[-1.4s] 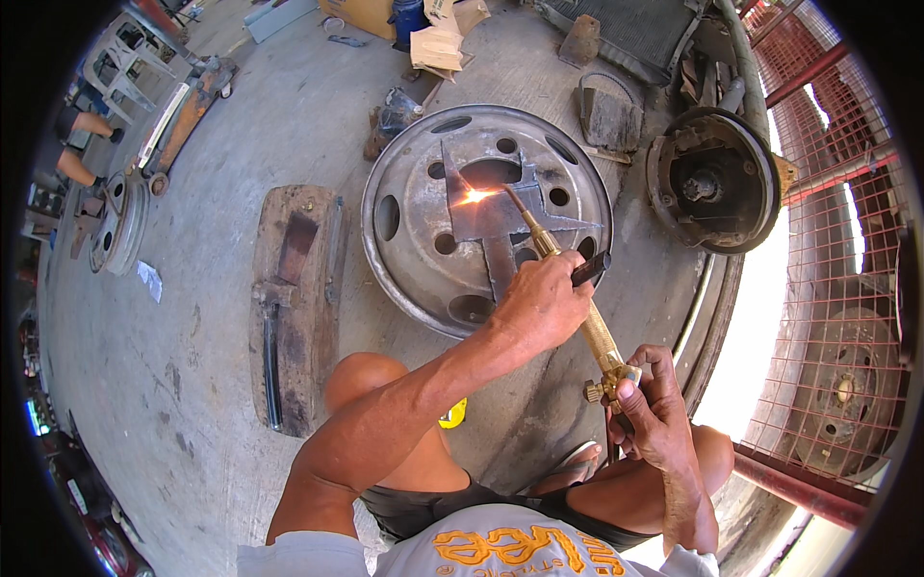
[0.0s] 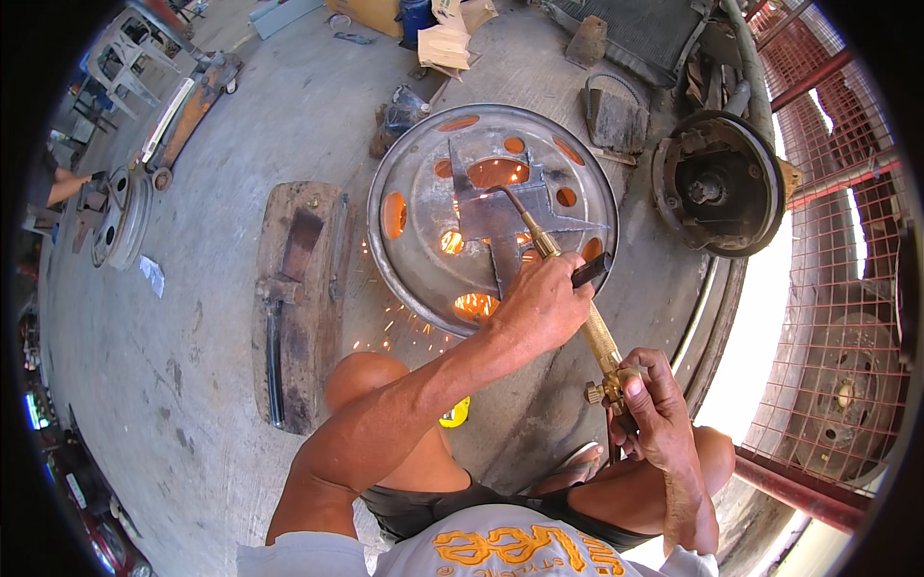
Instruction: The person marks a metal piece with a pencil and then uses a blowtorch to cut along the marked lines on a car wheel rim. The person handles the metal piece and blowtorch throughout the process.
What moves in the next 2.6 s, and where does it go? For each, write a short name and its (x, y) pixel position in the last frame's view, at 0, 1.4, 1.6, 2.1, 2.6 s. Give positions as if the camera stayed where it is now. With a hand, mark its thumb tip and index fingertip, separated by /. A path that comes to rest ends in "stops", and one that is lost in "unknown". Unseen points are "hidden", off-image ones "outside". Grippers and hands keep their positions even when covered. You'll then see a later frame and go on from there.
right hand: (630, 375)/(621, 368) (613, 387)/(633, 372) (615, 388)/(632, 374) unknown

